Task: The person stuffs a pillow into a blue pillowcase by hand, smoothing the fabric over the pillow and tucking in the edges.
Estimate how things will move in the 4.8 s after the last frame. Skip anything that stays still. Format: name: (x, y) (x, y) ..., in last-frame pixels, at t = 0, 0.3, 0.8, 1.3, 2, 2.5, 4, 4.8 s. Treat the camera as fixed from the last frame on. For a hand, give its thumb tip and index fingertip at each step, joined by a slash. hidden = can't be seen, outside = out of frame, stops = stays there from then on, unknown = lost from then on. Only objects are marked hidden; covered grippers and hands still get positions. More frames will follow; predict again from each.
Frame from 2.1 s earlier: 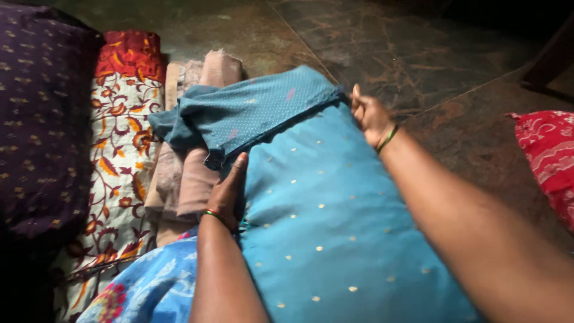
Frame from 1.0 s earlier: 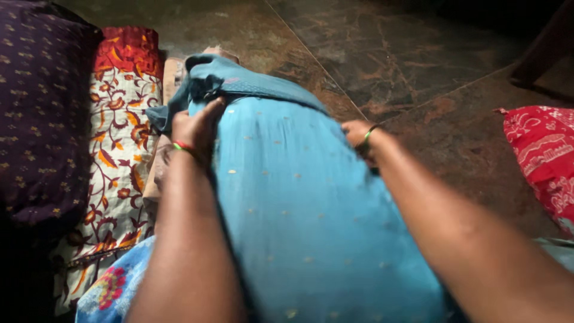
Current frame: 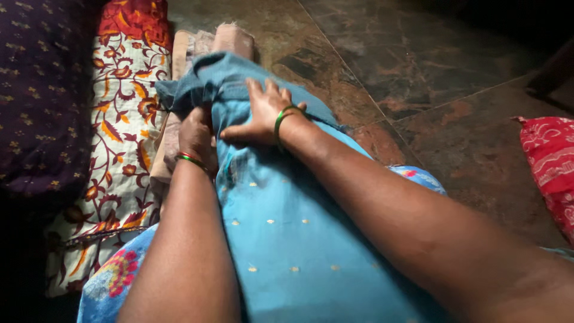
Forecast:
light blue pillow with gold dots: (300, 229) (294, 232) (294, 246) (317, 247) (331, 240) (329, 237) (318, 224) (291, 200)
teal dotted pillowcase: (229, 83) (224, 91) (228, 94) (239, 113) (241, 109) (244, 109) (251, 107) (245, 93)
left hand: (207, 114)/(213, 111) (188, 111)/(199, 107) (229, 146)/(218, 128) (237, 170)/(223, 168) (296, 145)/(288, 141) (295, 136)/(280, 139) (232, 151)/(202, 105) (179, 148)/(176, 145)
right hand: (227, 139)/(250, 78) (228, 138)/(238, 92) (240, 132)/(240, 124) (294, 139)/(295, 135) (319, 143)/(320, 140) (328, 129)/(327, 146) (350, 160)/(346, 156) (326, 120)/(323, 116)

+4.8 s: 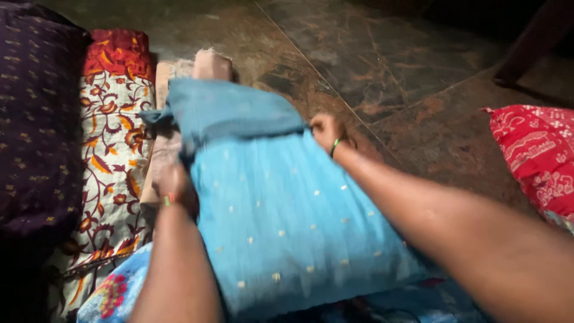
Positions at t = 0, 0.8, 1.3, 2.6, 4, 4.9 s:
light blue pillow with gold dots: (287, 206) (285, 226) (284, 235) (319, 227) (305, 215) (282, 201)
teal dotted pillowcase: (235, 109) (232, 115) (218, 119) (232, 127) (248, 116) (229, 111)
left hand: (178, 165)/(175, 163) (193, 159)/(196, 158) (210, 159)/(203, 156) (306, 156)/(297, 156) (190, 154)/(211, 142) (187, 163)/(189, 165)
right hand: (314, 128)/(311, 124) (254, 164)/(254, 136) (268, 145)/(265, 140) (309, 157)/(306, 153) (329, 151)/(327, 150) (304, 129)/(300, 122)

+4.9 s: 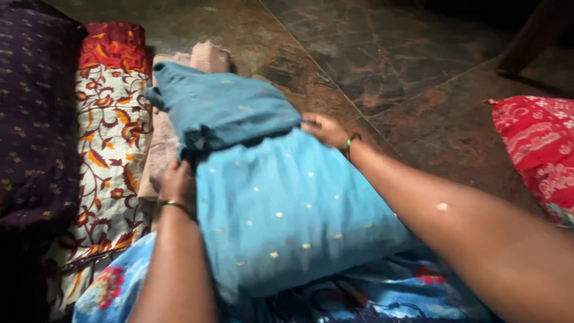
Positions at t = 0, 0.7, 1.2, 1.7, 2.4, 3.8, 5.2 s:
light blue pillow with gold dots: (283, 197) (296, 197) (282, 220) (284, 218) (313, 215) (310, 144) (302, 210)
teal dotted pillowcase: (229, 108) (234, 109) (219, 104) (223, 109) (236, 117) (158, 61) (200, 126)
left hand: (188, 160)/(189, 162) (195, 168)/(196, 167) (187, 148)/(198, 140) (201, 159)/(185, 150) (247, 163)/(243, 160) (227, 158)/(255, 156) (208, 172)/(172, 178)
right hand: (305, 125)/(301, 118) (329, 140)/(330, 139) (224, 170)/(226, 106) (242, 172)/(226, 124) (300, 159)/(295, 152) (203, 45)/(199, 60) (262, 109)/(269, 105)

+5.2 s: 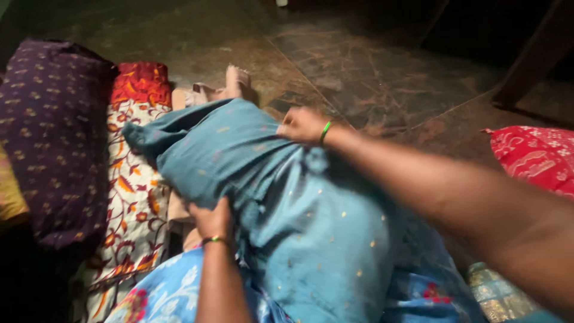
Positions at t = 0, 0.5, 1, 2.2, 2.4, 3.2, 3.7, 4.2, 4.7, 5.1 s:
light blue pillow with gold dots: (314, 229) (325, 222) (310, 233) (310, 231) (314, 234) (318, 231) (311, 193) (313, 214) (309, 206) (308, 204)
teal dotted pillowcase: (220, 148) (229, 145) (253, 132) (254, 131) (253, 130) (257, 137) (271, 78) (289, 119) (296, 108) (295, 109)
left hand: (225, 192)/(190, 197) (257, 185)/(196, 179) (269, 192)/(231, 168) (244, 183)/(237, 170) (262, 184)/(250, 178) (243, 192)/(234, 190) (250, 125)/(246, 107) (245, 179)/(239, 178) (273, 172)/(279, 169) (282, 173)/(285, 159)
right hand: (277, 133)/(283, 129) (309, 142)/(335, 142) (282, 150)/(286, 131) (271, 162)/(265, 156) (269, 167)/(266, 162) (308, 127)/(318, 125) (367, 96)/(362, 103) (269, 169)/(270, 148) (250, 154)/(254, 139) (246, 156)/(245, 154)

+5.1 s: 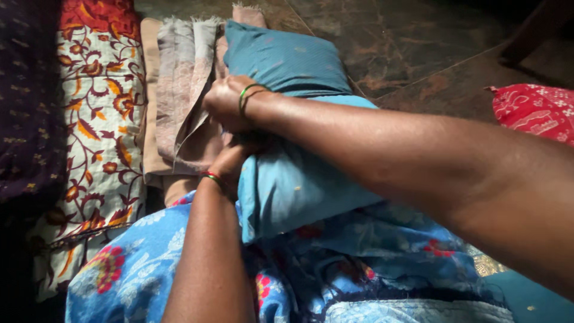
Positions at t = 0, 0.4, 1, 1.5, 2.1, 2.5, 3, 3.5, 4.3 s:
light blue pillow with gold dots: (296, 175) (266, 174) (280, 176) (290, 178) (294, 182) (294, 186) (302, 175) (291, 169) (296, 138)
teal dotted pillowcase: (283, 65) (268, 70) (269, 73) (267, 79) (267, 77) (267, 76) (263, 79) (268, 82) (276, 61)
left hand: (267, 140)/(270, 124) (213, 142)/(216, 137) (226, 137)/(228, 123) (229, 141)/(235, 128) (263, 147)/(254, 127) (255, 136)/(251, 135) (276, 141)/(263, 132) (234, 138)/(208, 151) (225, 136)/(194, 120)
right hand: (225, 120)/(224, 117) (197, 130)/(197, 124) (249, 122)/(245, 121) (289, 118)/(277, 109) (272, 132)/(272, 125) (284, 127)/(272, 116) (324, 104)/(315, 97) (334, 122)/(333, 123) (369, 105)/(354, 105)

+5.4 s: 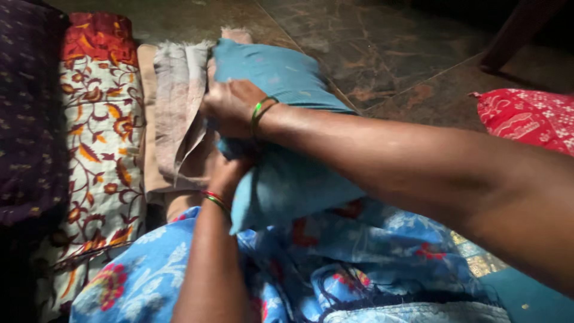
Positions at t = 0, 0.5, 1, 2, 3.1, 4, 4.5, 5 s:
light blue pillow with gold dots: (287, 179) (264, 181) (270, 194) (279, 185) (308, 173) (299, 179) (298, 177) (303, 170)
teal dotted pillowcase: (269, 76) (245, 83) (239, 95) (240, 104) (242, 103) (238, 99) (238, 101) (244, 97)
left hand: (251, 154)/(249, 141) (214, 151)/(219, 156) (221, 162)/(198, 165) (207, 150)/(188, 158) (305, 213)/(293, 140) (283, 155)/(271, 142) (272, 152)/(273, 147) (310, 201)/(295, 135)
right hand: (217, 124)/(218, 117) (229, 139)/(215, 130) (261, 157)/(257, 148) (312, 109)/(306, 122) (298, 141)/(299, 119) (288, 140)/(295, 123) (309, 134)/(298, 125) (324, 115)/(322, 111)

